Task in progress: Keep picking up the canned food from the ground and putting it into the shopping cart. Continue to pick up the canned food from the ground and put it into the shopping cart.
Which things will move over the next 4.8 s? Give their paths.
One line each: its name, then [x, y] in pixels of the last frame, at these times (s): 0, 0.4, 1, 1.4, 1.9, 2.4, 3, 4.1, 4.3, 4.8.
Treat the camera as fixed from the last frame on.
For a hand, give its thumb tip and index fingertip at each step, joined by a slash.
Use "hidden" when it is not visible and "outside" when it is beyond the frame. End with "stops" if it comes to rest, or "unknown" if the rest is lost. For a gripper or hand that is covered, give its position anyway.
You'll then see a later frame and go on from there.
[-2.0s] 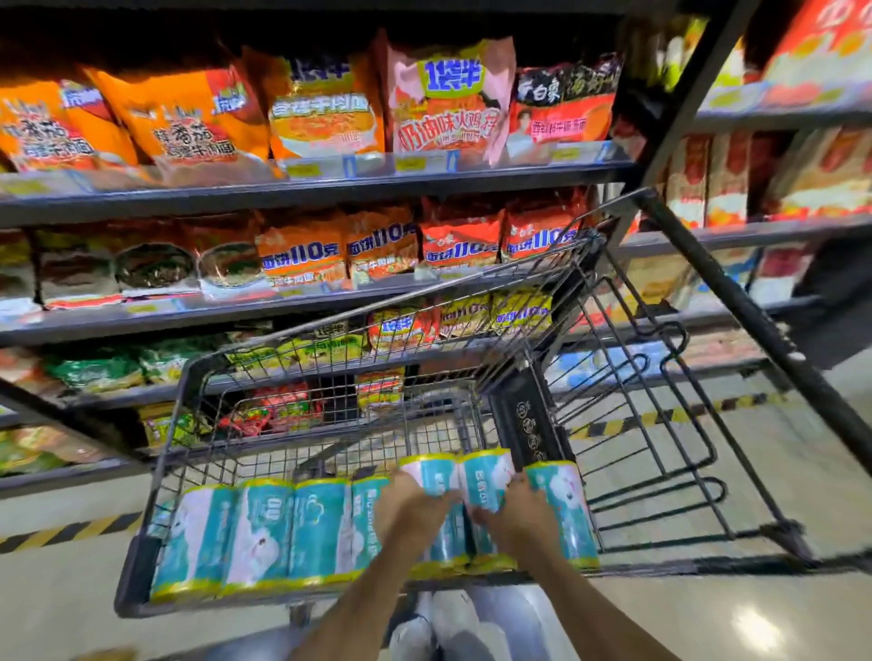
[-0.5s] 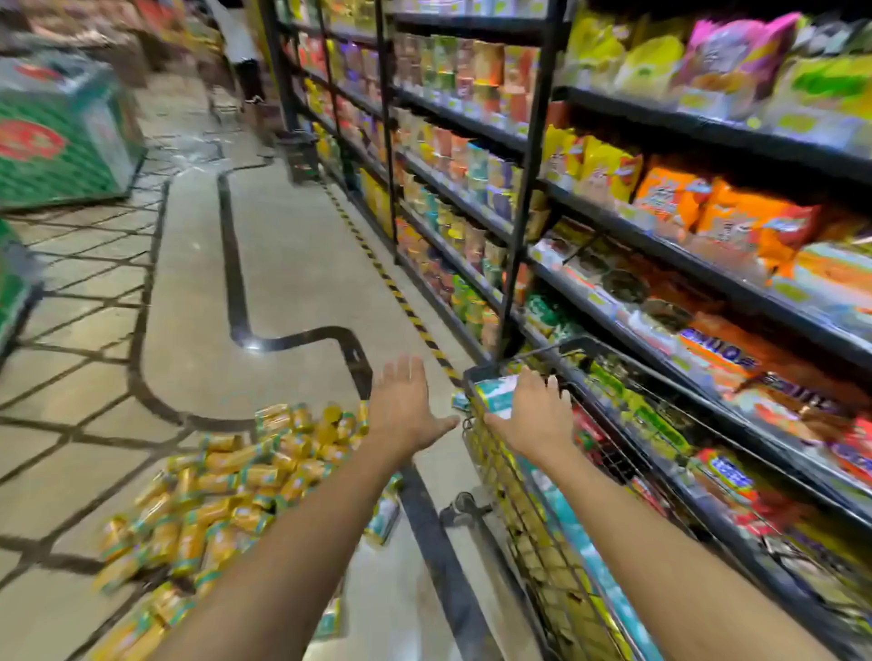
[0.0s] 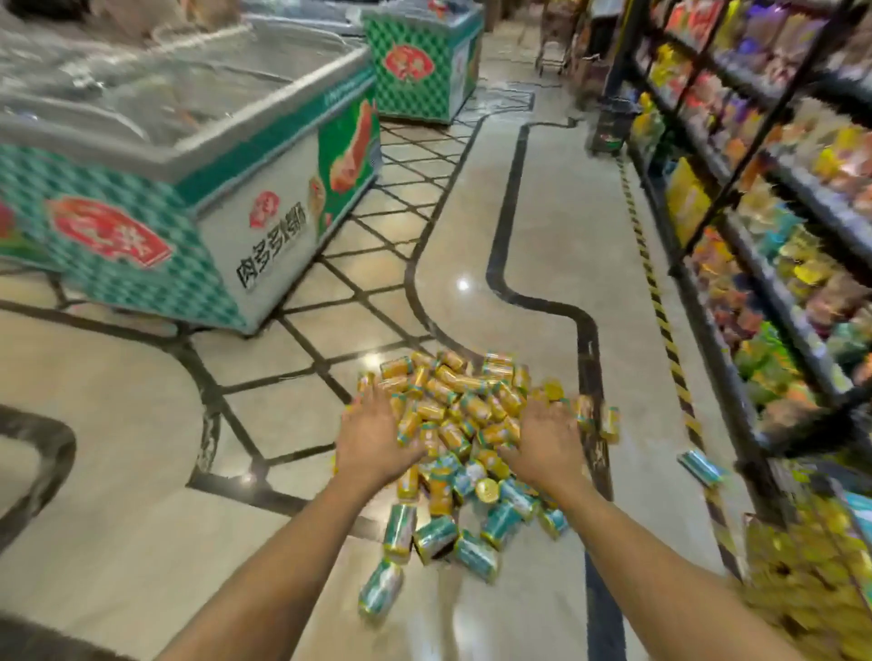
teal can with yellow lid: [380, 589] [380, 589] [380, 589] [383, 585] [385, 549] [361, 367] [477, 135] outside outside outside
teal can with yellow lid: [436, 537] [436, 537] [436, 537] [436, 535] [410, 514] [409, 357] [549, 160] outside outside outside
left hand: [432, 436]/[378, 375] [359, 452]/[313, 412] [388, 538]/[354, 517] [396, 577]/[371, 569] [395, 542]/[373, 543] [378, 366]/[353, 363] [499, 123]/[470, 116] outside outside outside
right hand: [495, 437]/[531, 392] [399, 450]/[422, 406] [412, 517]/[415, 489] [434, 551]/[420, 527] [413, 523]/[413, 500] [395, 364]/[417, 344] [531, 137]/[570, 131] outside outside outside

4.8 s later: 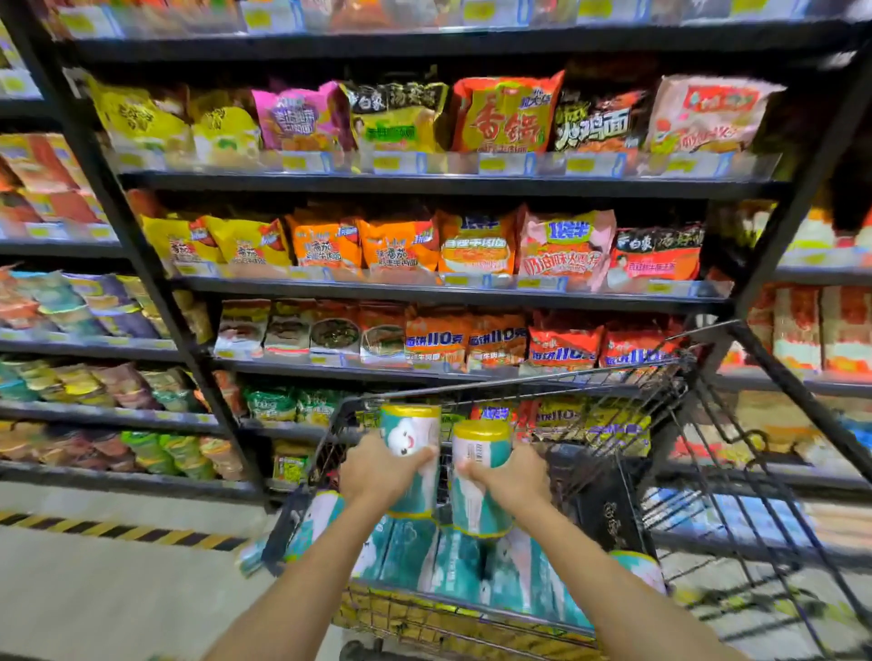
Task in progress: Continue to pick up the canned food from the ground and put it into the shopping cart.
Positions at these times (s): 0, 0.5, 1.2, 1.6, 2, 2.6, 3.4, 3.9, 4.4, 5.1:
teal can with yellow lid: [410, 459] [416, 535] [416, 541] [371, 529] hidden hidden hidden hidden hidden hidden
teal can with yellow lid: [481, 477] [464, 543] [464, 546] [413, 541] hidden hidden hidden hidden hidden hidden
left hand: [434, 439]/[393, 449] [444, 511]/[399, 522] [441, 521]/[403, 504] [392, 490]/[339, 442] outside outside outside outside outside outside
right hand: [451, 462]/[482, 457] [443, 514]/[481, 527] [440, 516]/[473, 505] [393, 492]/[414, 432] [277, 634]/[275, 552] outside outside outside outside outside

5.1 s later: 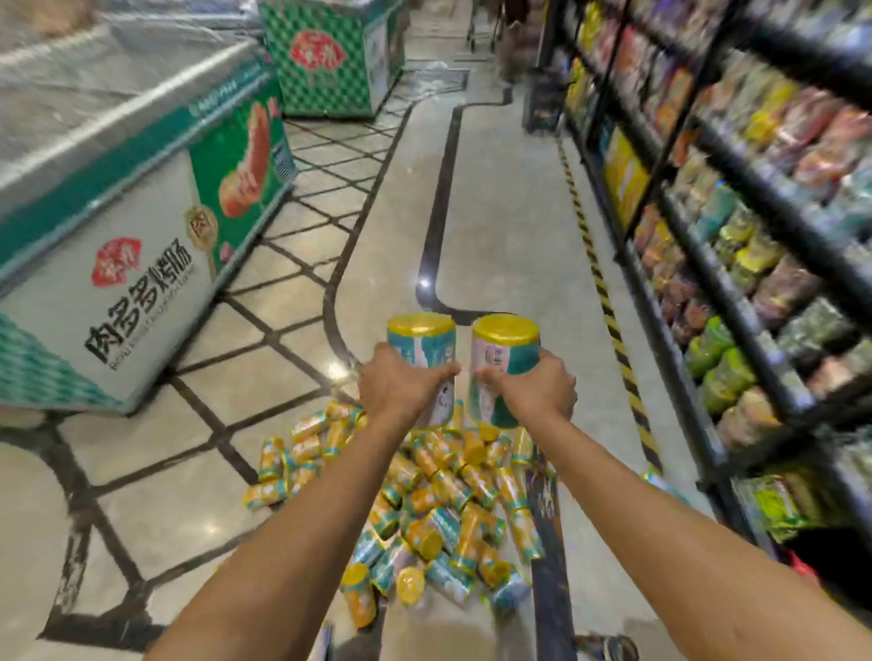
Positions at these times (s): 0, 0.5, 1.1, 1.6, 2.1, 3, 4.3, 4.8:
teal can with yellow lid: [422, 368] [758, 316] outside outside outside hidden hidden hidden
teal can with yellow lid: [504, 369] outside outside outside outside hidden hidden hidden
left hand: [469, 354]/[414, 354] [853, 323]/[753, 300] outside outside outside outside [289, 599]/[249, 561] [327, 644]/[292, 618]
right hand: [483, 360]/[521, 350] outside outside outside outside outside [322, 565]/[349, 528] [339, 598]/[367, 560]

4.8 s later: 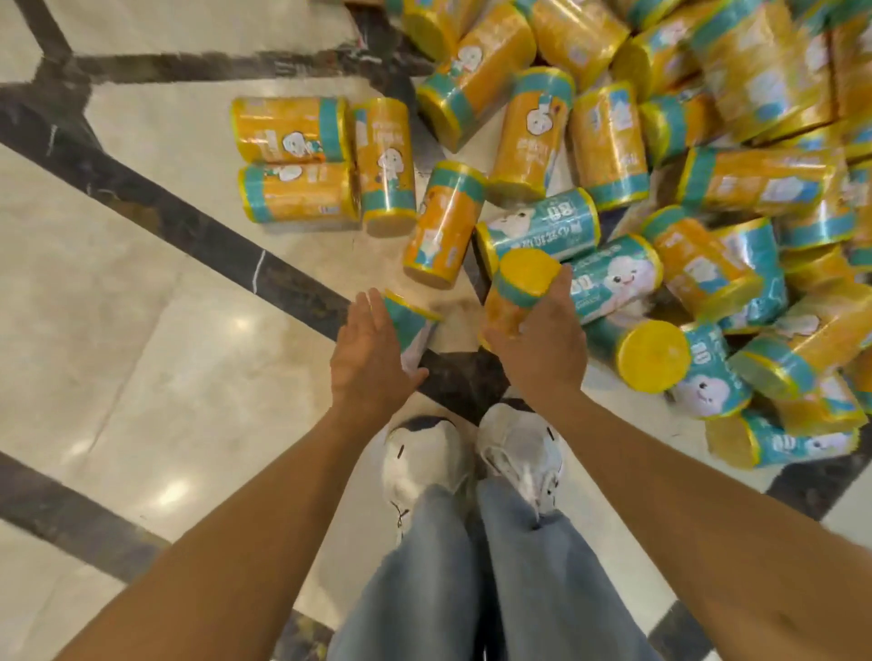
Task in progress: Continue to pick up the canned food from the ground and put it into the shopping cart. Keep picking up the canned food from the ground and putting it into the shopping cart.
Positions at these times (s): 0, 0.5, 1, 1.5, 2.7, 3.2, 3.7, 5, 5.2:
teal can with yellow lid: [406, 331] [394, 306] hidden hidden hidden hidden hidden hidden hidden
orange can with teal band: [518, 293] [534, 275] hidden hidden hidden hidden hidden hidden hidden
left hand: [429, 366]/[371, 292] [424, 334]/[362, 276] unknown
right hand: [481, 308]/[567, 263] [508, 280]/[597, 214] unknown

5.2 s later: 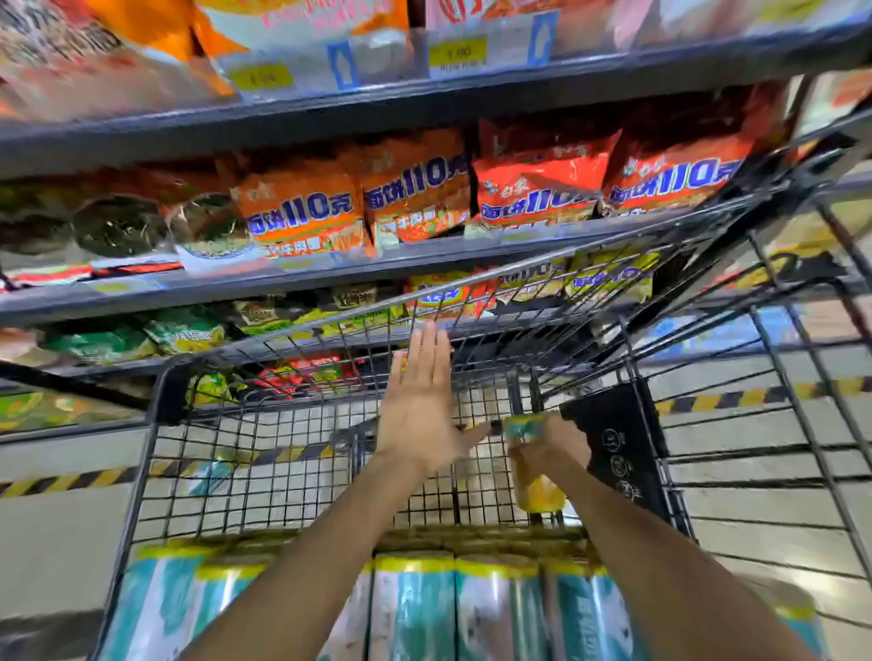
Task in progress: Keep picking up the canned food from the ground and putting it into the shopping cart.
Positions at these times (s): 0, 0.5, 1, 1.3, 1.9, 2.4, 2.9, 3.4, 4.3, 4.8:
orange can with teal band: [534, 463] [524, 480] [524, 486] [524, 486] hidden hidden hidden hidden hidden hidden
left hand: [497, 410]/[436, 318] [475, 428]/[418, 351] [475, 438]/[413, 357] [454, 431]/[370, 344] unknown
right hand: [510, 445]/[539, 433] [502, 464]/[532, 447] [501, 444]/[528, 404] [484, 427]/[501, 355] outside unknown

